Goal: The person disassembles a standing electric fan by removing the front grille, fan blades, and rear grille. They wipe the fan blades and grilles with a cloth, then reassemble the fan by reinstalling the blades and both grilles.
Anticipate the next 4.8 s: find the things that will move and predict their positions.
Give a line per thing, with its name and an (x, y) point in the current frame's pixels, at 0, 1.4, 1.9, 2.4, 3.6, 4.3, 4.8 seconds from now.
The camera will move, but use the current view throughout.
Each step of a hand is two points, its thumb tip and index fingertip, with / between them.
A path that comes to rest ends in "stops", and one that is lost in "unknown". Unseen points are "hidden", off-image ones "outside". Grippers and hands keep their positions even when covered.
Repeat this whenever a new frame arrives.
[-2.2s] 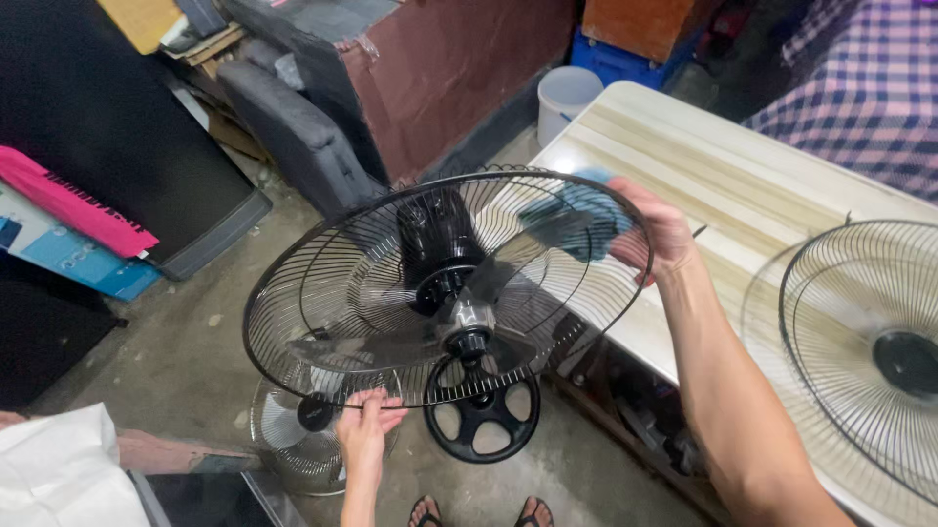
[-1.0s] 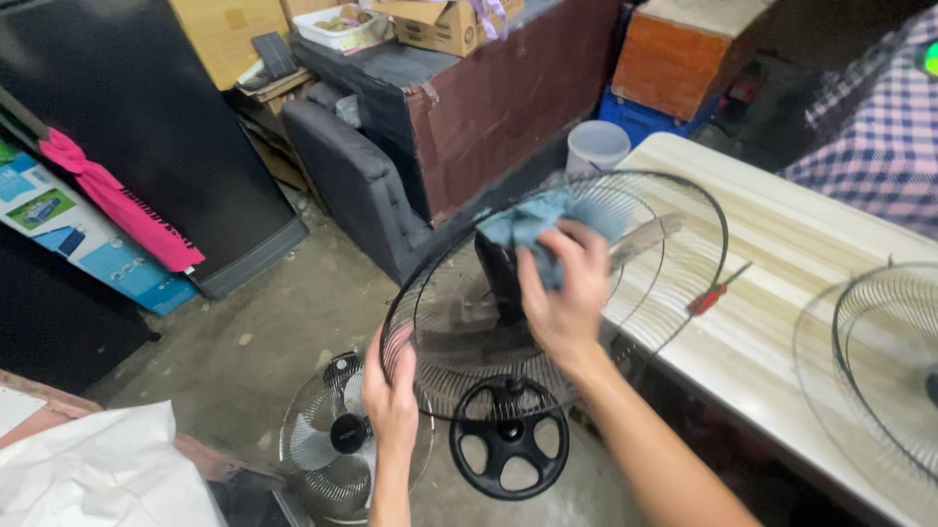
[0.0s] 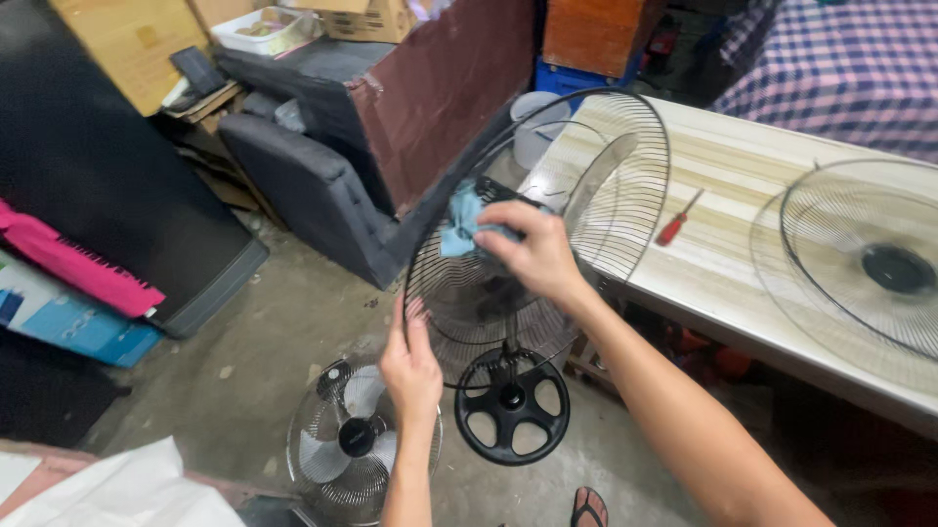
black standing fan with rear grille and blades: (528, 246) (483, 262) (483, 262) hidden hidden hidden hidden
round black wire front grille: (894, 268) (894, 268) (865, 288) (855, 288) (822, 270) (827, 269) (821, 276)
blue cleaning cloth: (469, 220) (687, 288) stops
white and grey brush: hidden (594, 196) (594, 196) (598, 193) outside (928, 264) (916, 231)
left hand: (417, 314)/(407, 287) (706, 303)/(695, 295) (716, 245)/(699, 229) (612, 208)/(590, 179) outside (887, 294)/(877, 273) (885, 264)/(882, 246)
right hand: (484, 232)/(487, 213) (879, 349)/(865, 361) outside outside outside outside outside

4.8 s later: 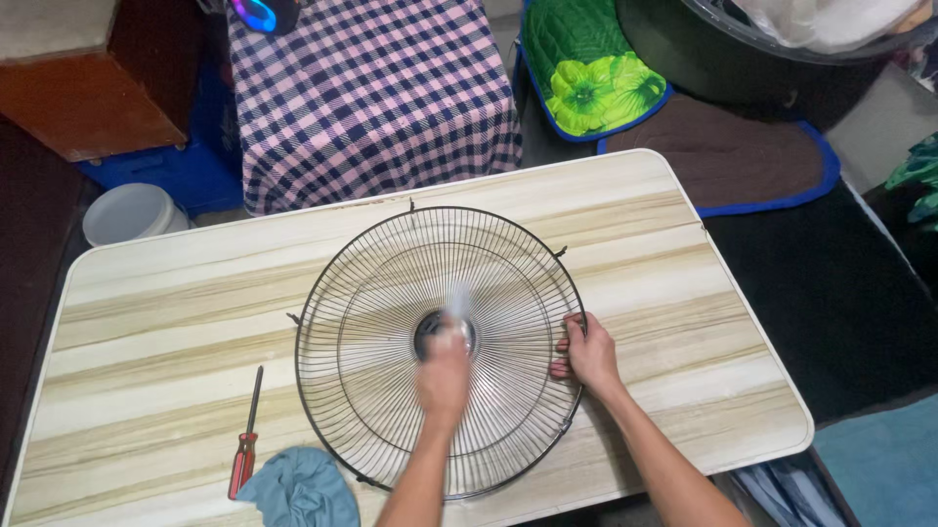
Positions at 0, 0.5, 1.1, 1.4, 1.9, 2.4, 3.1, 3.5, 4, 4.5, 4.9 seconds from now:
round black wire front grille: (441, 341) (433, 359) (428, 360) (438, 362) (449, 352) (453, 338) (465, 303) (474, 291) (473, 295) (495, 315) (492, 344)
white and grey brush: (454, 315) (461, 292) (490, 297) (417, 287) (387, 321) (410, 342) (490, 401) (448, 406) (484, 411) (434, 447) (499, 493)
left hand: (461, 341)/(453, 315) (464, 320)/(455, 317) (481, 333)/(479, 305) (420, 309)/(411, 287) (403, 345)/(381, 327) (425, 366)/(404, 352) (478, 428)/(468, 402) (452, 432)/(440, 406) (469, 446)/(465, 411) (443, 468)/(423, 445) (496, 499)/(479, 485)
right hand: (570, 321)/(565, 321) (564, 330)/(556, 329) (561, 329)/(553, 330) (564, 329)/(556, 330) (568, 340)/(568, 331) (572, 356)/(566, 357) (601, 330)/(589, 320) (610, 327)/(600, 312) (612, 329)/(603, 313) (623, 295)/(617, 282) (632, 368)/(603, 366)

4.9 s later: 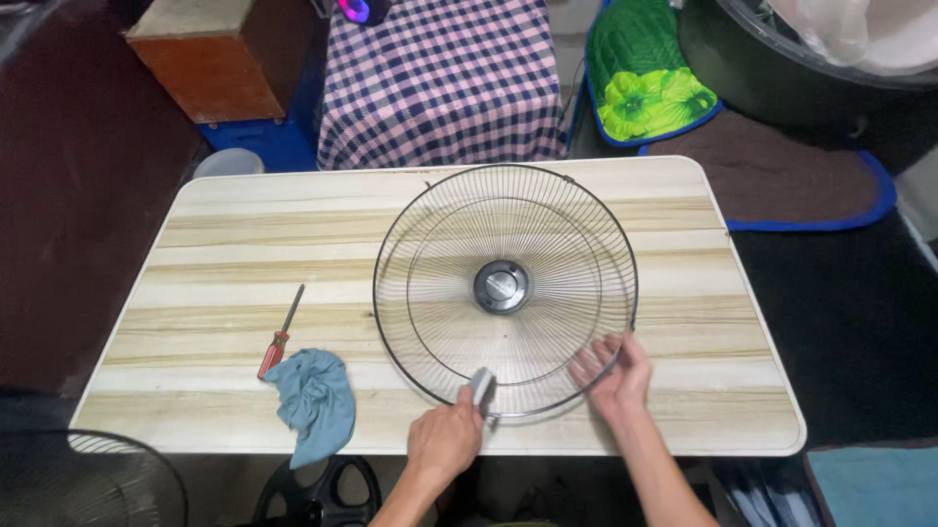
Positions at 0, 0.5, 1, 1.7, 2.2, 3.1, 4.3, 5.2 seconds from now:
round black wire front grille: (503, 287) (487, 318) (464, 304) (458, 315) (440, 326) (497, 274) (484, 290) (472, 283)
blue cleaning cloth: (314, 401) (314, 401) (314, 401) (314, 401) (314, 401) (314, 401) (488, 338) (490, 270)
white and grey brush: (478, 392) (463, 320) (514, 345) (433, 276) (430, 251) (325, 304) (322, 321) (322, 321)
left hand: (477, 407)/(465, 396) (464, 347)/(455, 329) (486, 364)/(486, 340) (425, 294)/(415, 285) (433, 266)/(419, 250) (326, 322)/(300, 303) (500, 311)/(511, 286) (510, 251)/(521, 241)
right hand: (627, 330)/(604, 331) (611, 329)/(603, 324) (588, 312)/(580, 308) (582, 314)/(573, 313) (565, 307)/(557, 307) (613, 307)/(604, 304) (600, 314)/(594, 310) (590, 309)/(583, 306)

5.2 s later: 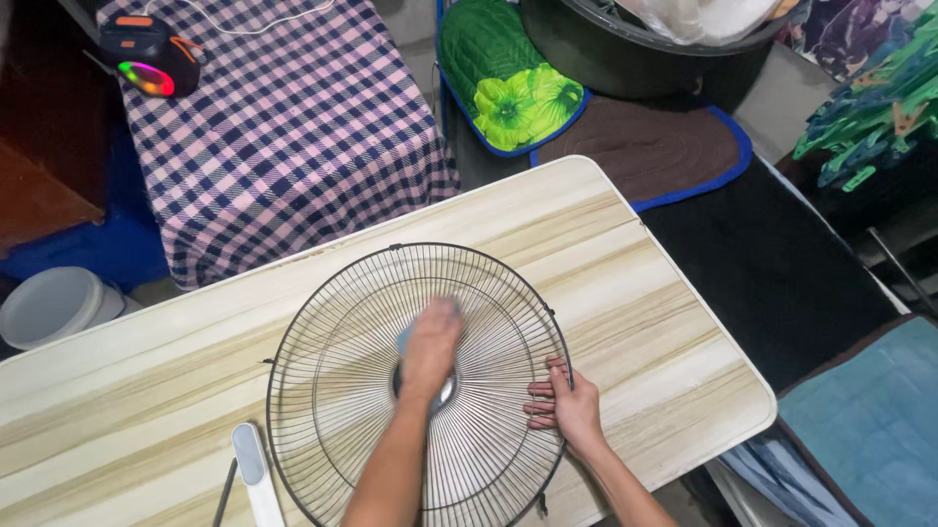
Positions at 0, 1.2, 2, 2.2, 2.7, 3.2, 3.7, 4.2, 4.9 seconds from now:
round black wire front grille: (422, 384) (461, 344) (449, 369) (449, 369) (447, 358) (431, 371) (436, 374) (435, 374) (449, 365)
blue cleaning cloth: (425, 334) (416, 405) (448, 425) (498, 428) (519, 438) (451, 378) (459, 379) (538, 417) (472, 377)
left hand: (450, 332)/(457, 315) (446, 428)/(454, 385) (465, 434)/(471, 396) (531, 454)/(534, 423) (516, 465)/(538, 437) (482, 389)/(474, 363) (480, 402)/(477, 371) (532, 444)/(549, 421) (487, 408)/(497, 388)
right hand: (555, 368)/(545, 363) (602, 327)/(591, 320) (581, 392)/(560, 388) (579, 379)/(559, 376) (580, 362)/(561, 358) (565, 392)/(547, 383) (566, 384)/(553, 375) (565, 362)/(551, 350) (581, 382)/(576, 370)

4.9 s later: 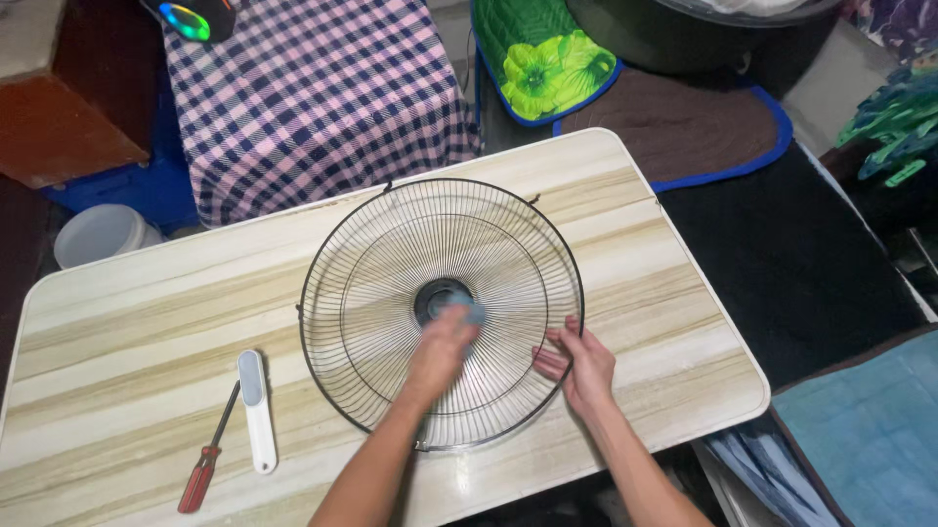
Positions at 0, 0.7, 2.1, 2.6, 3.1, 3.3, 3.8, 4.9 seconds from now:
round black wire front grille: (443, 307) (431, 304) (457, 301) (444, 298) (434, 317) (437, 312) (442, 314) (412, 327)
blue cleaning cloth: (459, 315) (520, 361) (523, 373) (478, 341) (429, 340) (462, 379) (367, 319) (334, 279)
left hand: (473, 348)/(485, 332) (504, 387)/(522, 367) (501, 387)/(525, 379) (490, 366)/(495, 338) (442, 376)/(450, 367) (458, 404)/(464, 402) (393, 325)/(389, 313) (346, 285)/(353, 270)
right hand: (567, 335)/(565, 326) (555, 311)/(546, 303) (589, 299)/(565, 305) (599, 295)/(571, 297) (562, 320)/(547, 318) (566, 303)/(551, 303) (570, 296)/(556, 297) (481, 458)/(464, 422)

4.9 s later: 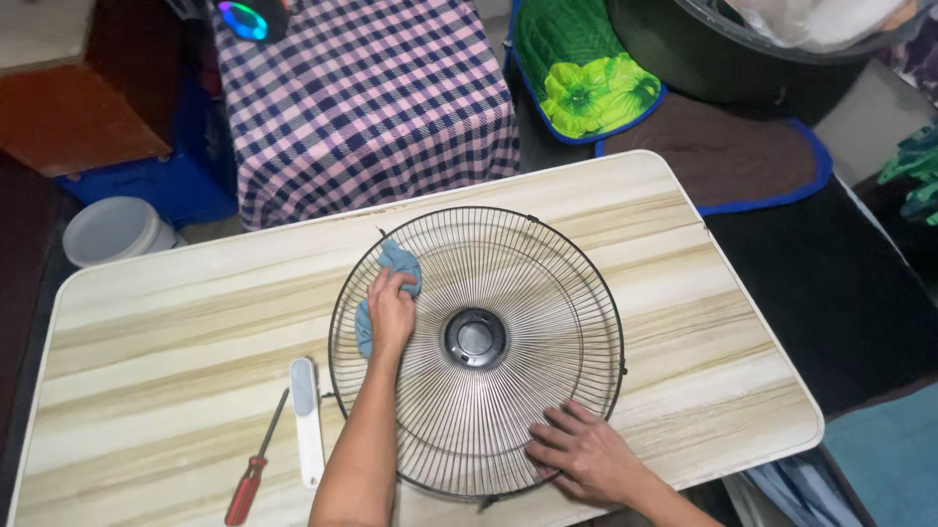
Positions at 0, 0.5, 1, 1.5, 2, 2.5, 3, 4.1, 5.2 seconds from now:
round black wire front grille: (475, 341) (526, 312) (502, 351) (482, 350) (472, 347) (494, 343) (509, 335) stops
blue cleaning cloth: (390, 285) (410, 331) (589, 394) (608, 360) (612, 305) (495, 217) (429, 236) (452, 316) (516, 455)
left hand: (401, 292)/(409, 278) (395, 379)/(359, 365) (591, 411)/(573, 371) (614, 398)/(614, 368) (618, 332)/(622, 309) (501, 240)/(498, 216) (439, 239)/(425, 219) (467, 333)/(451, 313) (551, 479)/(546, 451)
right hand: (544, 481)/(528, 443) (559, 377)/(570, 383) (662, 360)/(641, 392) (628, 370)/(613, 392) (622, 356)/(608, 386) (637, 327)/(624, 357) (563, 303)/(604, 274) (501, 359)/(526, 289) (530, 338)/(535, 304)

